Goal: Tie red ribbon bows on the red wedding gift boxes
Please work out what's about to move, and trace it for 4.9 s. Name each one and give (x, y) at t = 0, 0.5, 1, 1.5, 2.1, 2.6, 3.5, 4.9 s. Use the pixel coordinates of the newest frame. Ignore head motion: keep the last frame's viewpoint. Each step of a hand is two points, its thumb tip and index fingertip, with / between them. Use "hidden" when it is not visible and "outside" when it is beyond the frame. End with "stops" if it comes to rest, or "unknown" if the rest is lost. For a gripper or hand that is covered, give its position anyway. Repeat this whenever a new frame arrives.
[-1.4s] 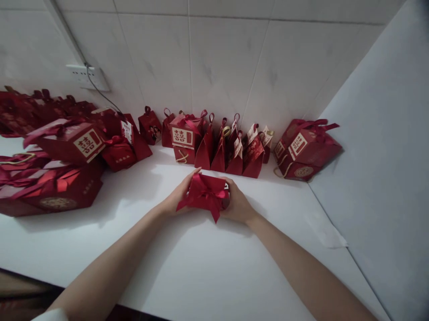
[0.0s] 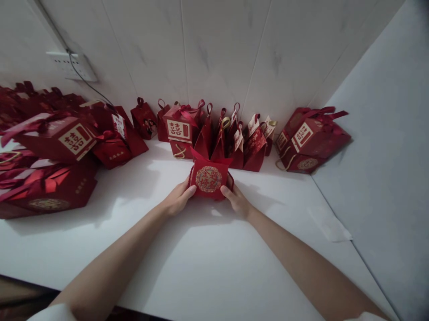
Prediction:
red gift box with round gold emblem, bow and cord handles: (210, 178) (208, 177) (214, 178) (209, 174) (206, 170) (203, 167) (208, 170) (208, 175)
left hand: (197, 185)/(201, 172) (193, 177)/(197, 172) (203, 192)/(204, 172) (193, 179)/(203, 178) (190, 174)/(195, 169) (190, 175)/(195, 168) (198, 181)/(199, 168) (194, 178)/(202, 172)
right hand: (220, 185)/(218, 169) (219, 188)/(223, 165) (223, 184)/(223, 167) (224, 184)/(223, 164) (231, 178)/(229, 162) (220, 188)/(219, 165) (221, 183)/(222, 163) (225, 182)/(219, 167)

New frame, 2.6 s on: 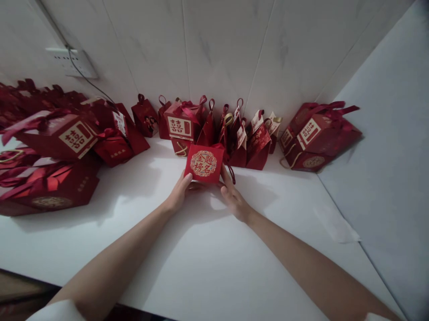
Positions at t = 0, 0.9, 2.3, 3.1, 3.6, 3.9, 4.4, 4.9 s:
red gift box with round gold emblem, bow and cord handles: (204, 165) (210, 168) (210, 173) stops
left hand: (191, 174)/(197, 165) (200, 179)/(200, 166) (196, 177)/(204, 170) (184, 167)/(217, 191) (186, 168)/(216, 190) (186, 168)/(216, 190) (186, 168)/(215, 191) (189, 170)/(215, 186)
right hand: (222, 187)/(222, 163) (224, 181)/(225, 161) (228, 180)/(222, 165) (224, 184)/(224, 165) (224, 183)/(224, 165) (224, 183)/(224, 165) (225, 182)/(224, 165) (230, 178)/(226, 162)

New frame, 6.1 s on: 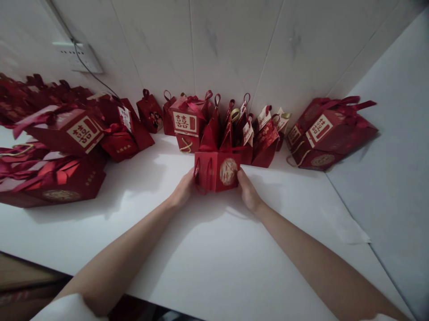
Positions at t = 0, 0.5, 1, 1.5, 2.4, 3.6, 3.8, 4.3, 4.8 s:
red gift box with round gold emblem, bow and cord handles: (217, 170) (214, 171) (208, 174) (208, 174) (212, 180) (215, 182) (219, 181) (215, 175) (205, 174)
left hand: (199, 169)/(207, 161) (200, 171)/(196, 154) (197, 170)/(206, 165) (201, 171)/(209, 165) (203, 183)/(206, 164) (197, 172)/(200, 172) (199, 172)/(202, 175) (168, 153)/(160, 165) (159, 152)/(154, 159)
right hand: (240, 171)/(229, 161) (230, 177)/(227, 163) (221, 191)/(226, 165) (221, 190)/(225, 164) (236, 173)/(236, 165) (227, 183)/(227, 172) (230, 182)/(230, 175) (262, 159)/(264, 169) (256, 161)/(245, 166)

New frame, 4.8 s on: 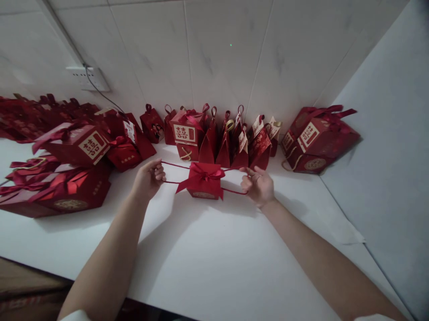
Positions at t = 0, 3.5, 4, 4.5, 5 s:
small red gift box with cream double-happiness label and bow: (78, 145) (78, 145) (78, 145) (107, 134) (206, 196)
right hand: (252, 167)/(241, 172) outside outside/(174, 317) (255, 263)/(244, 249) (294, 234)/(277, 226)

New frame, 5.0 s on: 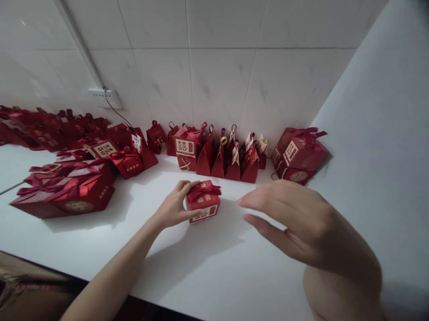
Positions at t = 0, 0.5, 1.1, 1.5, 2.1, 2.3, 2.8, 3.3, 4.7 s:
small red gift box with cream double-happiness label and bow: (202, 202) (213, 227) (214, 209) (214, 209) (212, 220) (215, 217) (210, 212) (204, 205) (203, 208)
left hand: (204, 209)/(201, 181) (200, 198)/(204, 190) (198, 200)/(202, 194) (198, 205)/(195, 207) (193, 214)/(186, 220) (194, 210)/(190, 215) (193, 200)/(190, 206) (190, 193)/(184, 200) (203, 199)/(189, 201)
right hand: (254, 216)/(243, 211) (225, 252)/(234, 240) (226, 194)/(227, 191) (220, 198)/(220, 193) (224, 204)/(225, 203) (219, 197)/(219, 195) (193, 242)/(191, 220) (196, 218)/(191, 216) (203, 226)/(204, 230)

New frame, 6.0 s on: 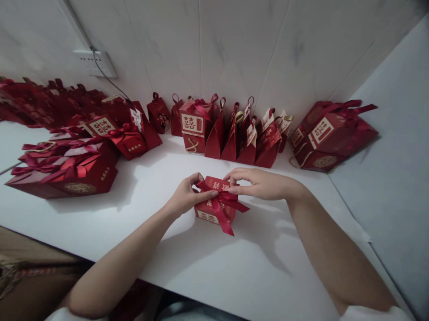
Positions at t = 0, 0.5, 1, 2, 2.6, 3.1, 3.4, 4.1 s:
small red gift box with cream double-happiness label and bow: (216, 202) (218, 205) (219, 207) (222, 206) (222, 207) (220, 208) (222, 211) (224, 214)
left hand: (218, 192)/(203, 187) (220, 198)/(217, 197) (220, 199)/(217, 199) (215, 206)/(208, 205) (212, 208)/(205, 210) (211, 202)/(205, 206) (216, 210)/(211, 208) (216, 218)/(209, 218)
right hand: (229, 190)/(233, 193) (226, 192)/(234, 193) (222, 190)/(232, 193) (222, 192)/(228, 197) (222, 193)/(229, 198) (221, 193)/(228, 197) (222, 199)/(228, 203) (221, 200)/(223, 204)

